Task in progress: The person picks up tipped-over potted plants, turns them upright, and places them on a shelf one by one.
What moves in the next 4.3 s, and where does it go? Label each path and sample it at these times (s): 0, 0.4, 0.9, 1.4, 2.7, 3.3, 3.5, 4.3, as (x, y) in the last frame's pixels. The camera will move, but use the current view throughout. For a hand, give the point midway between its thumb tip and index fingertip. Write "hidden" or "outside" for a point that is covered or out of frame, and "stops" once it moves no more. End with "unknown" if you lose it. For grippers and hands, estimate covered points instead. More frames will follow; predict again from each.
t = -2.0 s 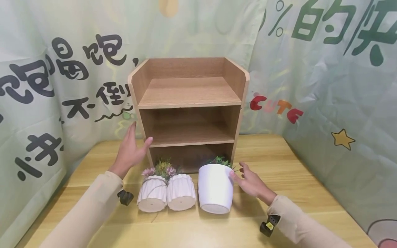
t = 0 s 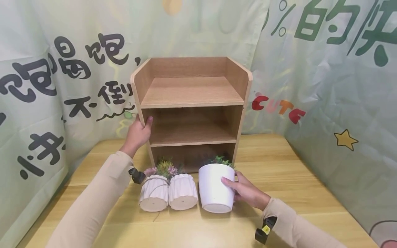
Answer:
large white pot with green plant and red flowers: (216, 184) (218, 183) (219, 183) (219, 182) (223, 175) (224, 170) (224, 169) (226, 160)
right hand: (230, 176) (231, 176) (233, 176) (234, 177) (239, 169) (241, 164) (241, 162) (243, 155)

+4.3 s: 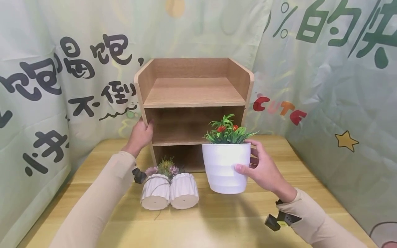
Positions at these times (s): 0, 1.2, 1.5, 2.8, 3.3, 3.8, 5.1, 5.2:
large white pot with green plant and red flowers: (227, 160) (228, 150) (228, 146) (230, 127) (231, 120) (230, 113) (234, 92) (234, 91)
right hand: (244, 154) (247, 145) (247, 141) (252, 121) (252, 115) (251, 109) (252, 92) (252, 91)

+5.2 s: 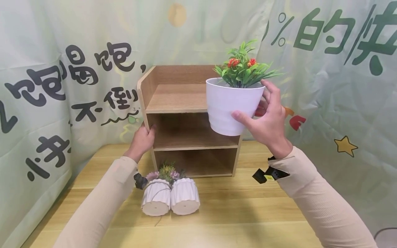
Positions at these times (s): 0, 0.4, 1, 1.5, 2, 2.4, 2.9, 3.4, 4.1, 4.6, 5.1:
large white pot with green plant and red flowers: (234, 96) (234, 91) (234, 84) (233, 81) (233, 78) (231, 78) (229, 78) (228, 77) (229, 76) stops
right hand: (252, 97) (250, 91) (248, 85) (245, 80) (245, 77) (242, 77) (239, 77) (237, 77) (232, 81) (227, 85) (225, 85)

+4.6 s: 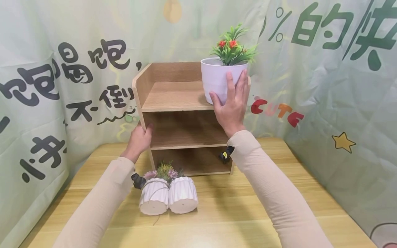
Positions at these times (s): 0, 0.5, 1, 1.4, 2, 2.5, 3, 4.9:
right hand: (224, 82) (221, 83) (222, 83) (222, 84) (223, 92) (222, 102) (215, 118) (194, 172)

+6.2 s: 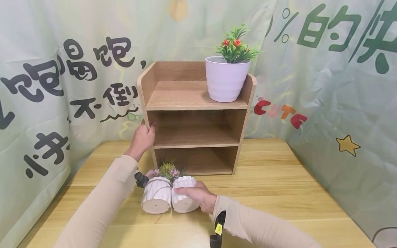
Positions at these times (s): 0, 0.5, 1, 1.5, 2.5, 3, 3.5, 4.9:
small ribbed white pot with pink flowers: (185, 190) (186, 190) (186, 188) (188, 184) (192, 176) (194, 171) (194, 164) (193, 143)
right hand: (185, 191) (184, 191) (188, 189) (186, 187) (194, 177) (200, 169) (200, 163) (199, 142)

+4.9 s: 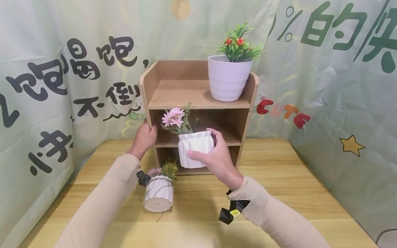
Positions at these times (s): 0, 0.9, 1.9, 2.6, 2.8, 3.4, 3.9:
small ribbed white pot with pink flowers: (195, 143) (194, 129) (194, 114) (195, 105) (195, 103) (196, 97) (195, 91)
right hand: (201, 141) (200, 127) (201, 112) (201, 103) (202, 101) (203, 96) (202, 90)

